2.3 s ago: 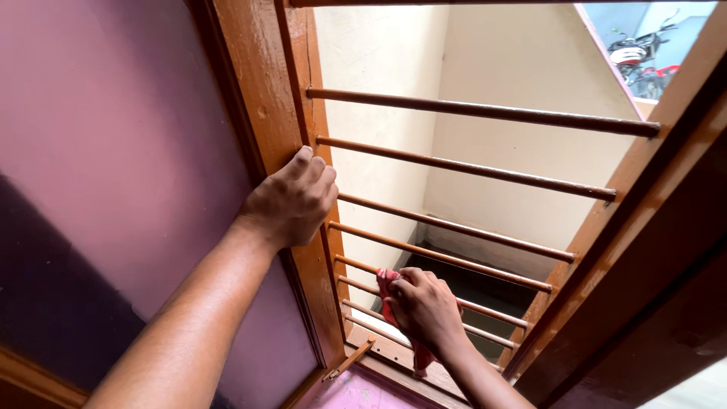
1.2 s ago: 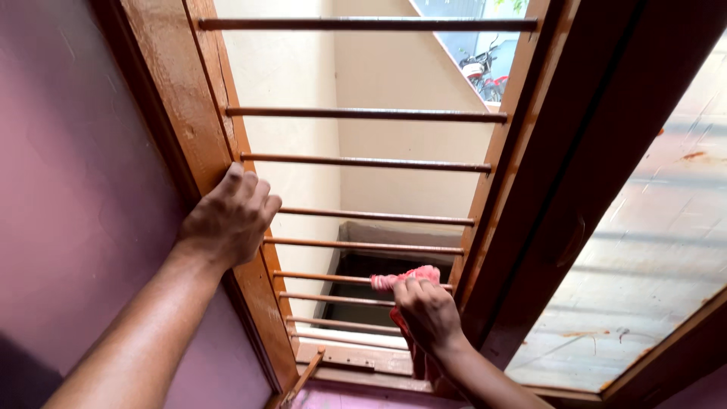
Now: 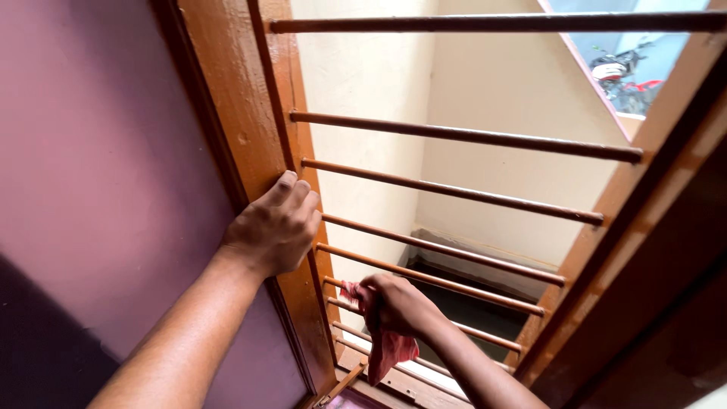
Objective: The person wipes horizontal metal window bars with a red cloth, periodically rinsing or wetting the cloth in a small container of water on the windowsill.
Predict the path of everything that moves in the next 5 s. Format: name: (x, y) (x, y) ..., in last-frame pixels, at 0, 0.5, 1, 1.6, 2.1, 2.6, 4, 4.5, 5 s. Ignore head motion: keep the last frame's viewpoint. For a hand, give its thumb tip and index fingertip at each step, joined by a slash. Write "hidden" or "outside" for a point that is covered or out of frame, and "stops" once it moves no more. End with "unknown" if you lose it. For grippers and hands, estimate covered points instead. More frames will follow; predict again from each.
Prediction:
red cloth: (383, 332) (354, 325) (453, 356) (422, 334) (377, 330) (462, 369) (496, 344) (406, 347) (464, 371)
left hand: (311, 214)/(287, 223) (308, 214)/(287, 225) (335, 240)/(342, 217) (423, 229)/(378, 250) (423, 231)/(397, 240) (423, 236)/(396, 245) stops
right hand: (360, 295)/(362, 287) (365, 299)/(367, 298) (460, 331)/(465, 317) (427, 314)/(432, 327) (378, 315)/(382, 301) (467, 356)/(466, 350) (465, 334)/(474, 330) (419, 320)/(429, 314) (479, 350)/(481, 329)

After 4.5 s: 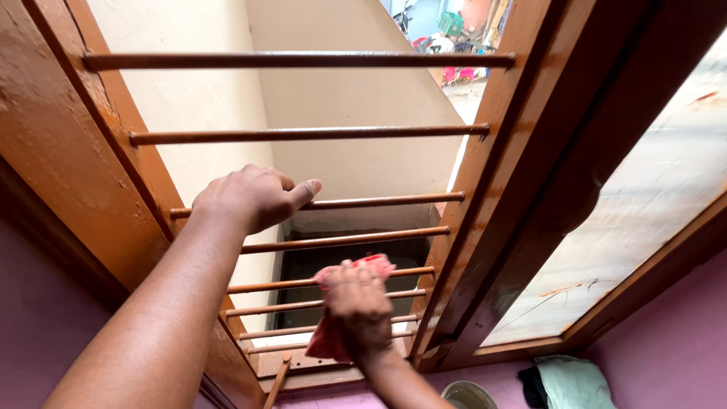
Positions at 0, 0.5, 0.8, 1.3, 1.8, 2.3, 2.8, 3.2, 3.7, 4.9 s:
red cloth: (334, 309) (395, 301) (411, 294) (353, 265) (401, 270) (270, 274) (332, 308) (399, 293) (283, 358) (271, 380)
left hand: (317, 185)/(293, 199) (320, 185)/(291, 202) (320, 184)/(290, 202) (320, 180)/(294, 196) (327, 179)/(301, 201) (322, 176)/(290, 207) (323, 168)/(283, 205) (292, 149)/(276, 190) (287, 156)/(279, 181) (286, 159)/(275, 179)
right hand: (337, 276)/(344, 265) (402, 276)/(396, 257) (414, 275)/(409, 263) (333, 283)/(330, 271) (396, 289)/(394, 268) (241, 306)/(236, 292) (334, 287)/(336, 281) (405, 282)/(403, 272) (259, 317)/(248, 297) (250, 328)/(254, 319)

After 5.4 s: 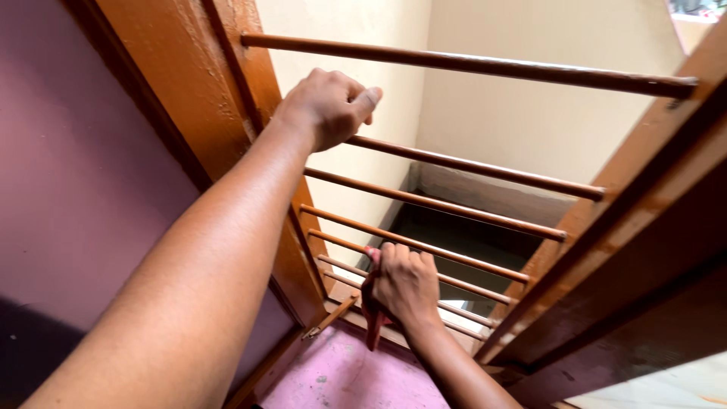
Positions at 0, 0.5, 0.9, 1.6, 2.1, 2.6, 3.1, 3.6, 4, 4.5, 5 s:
red cloth: (373, 300) (428, 259) (383, 322) (411, 274) (372, 309) (440, 333) (427, 325) stops
left hand: (377, 87)/(363, 121) (374, 89)/(363, 123) (375, 91)/(365, 122) (373, 100)/(357, 140) (381, 109)/(371, 136) (385, 103)/(371, 136) (386, 101)/(370, 135) (386, 106)/(377, 130) (381, 99)/(373, 122) stops
right hand: (376, 250)/(392, 265) (416, 276)/(423, 254) (398, 259)/(404, 269) (415, 270)/(427, 284) (392, 272)/(401, 264) (481, 288)/(478, 295) (474, 302)/(471, 295) (477, 300)/(469, 298) (477, 302)/(474, 289) (466, 304)/(469, 290) (465, 306)/(467, 289)

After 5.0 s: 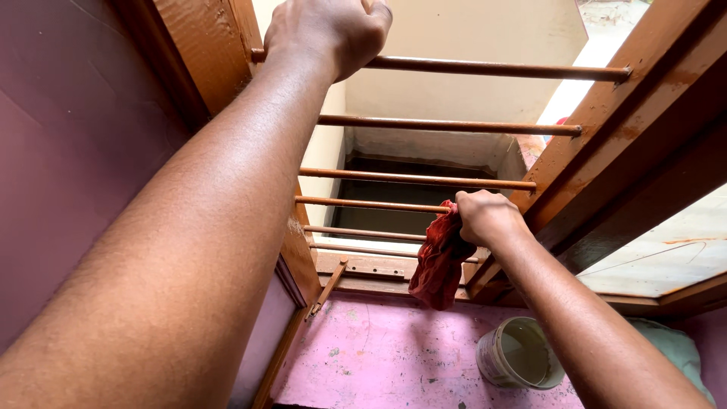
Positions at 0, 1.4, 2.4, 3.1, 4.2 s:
red cloth: (440, 258) (454, 244) (460, 216) (345, 199) (474, 266)
left hand: (369, 3)/(362, 39) (352, 5)/(340, 56) outside/(344, 47) (357, 6)/(346, 57) outside/(348, 44)
right hand: (473, 226)/(468, 211) (476, 213)/(472, 200) (484, 209)/(491, 201) (346, 209)/(344, 197) (478, 206)/(488, 209)

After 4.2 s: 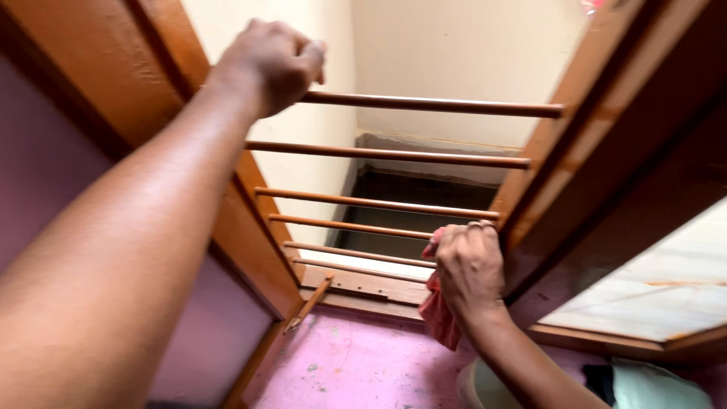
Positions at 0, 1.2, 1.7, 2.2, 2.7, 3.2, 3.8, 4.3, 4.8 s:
red cloth: (438, 295) (330, 284) (435, 273) (368, 301) (397, 268) (340, 290) (398, 308) (364, 296) (320, 319)
left hand: (315, 40)/(316, 78) (314, 43)/(308, 85) (314, 41)/(315, 80) (314, 43)/(311, 87) (315, 45)/(312, 88) (319, 48)/(317, 87) (312, 48)/(312, 80) (324, 42)/(322, 60) (325, 37)/(316, 84)
right hand: (447, 236)/(458, 239) (318, 234)/(325, 228) (445, 240)/(445, 222) (397, 267)/(403, 261) (398, 260)/(400, 253) (346, 259)/(345, 251) (421, 269)/(428, 268) (377, 265)/(385, 247) (302, 253)/(306, 253)

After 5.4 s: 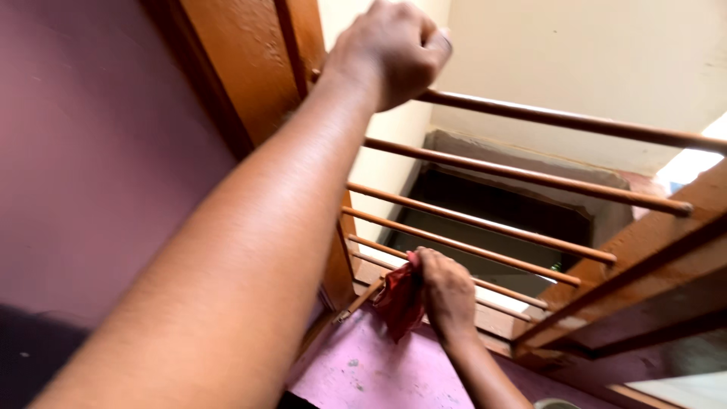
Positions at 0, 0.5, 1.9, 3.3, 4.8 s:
red cloth: (401, 298) (401, 294) (432, 301) (427, 300) (396, 271)
left hand: (436, 27)/(416, 73) (441, 18)/(423, 63) (465, 67)/(407, 86) (326, 310)/(323, 263) (376, 215)/(377, 177)
right hand: (413, 258)/(423, 254) (406, 253)/(419, 261) (459, 268)/(461, 263) (432, 257)/(432, 246) (436, 253)/(423, 230)

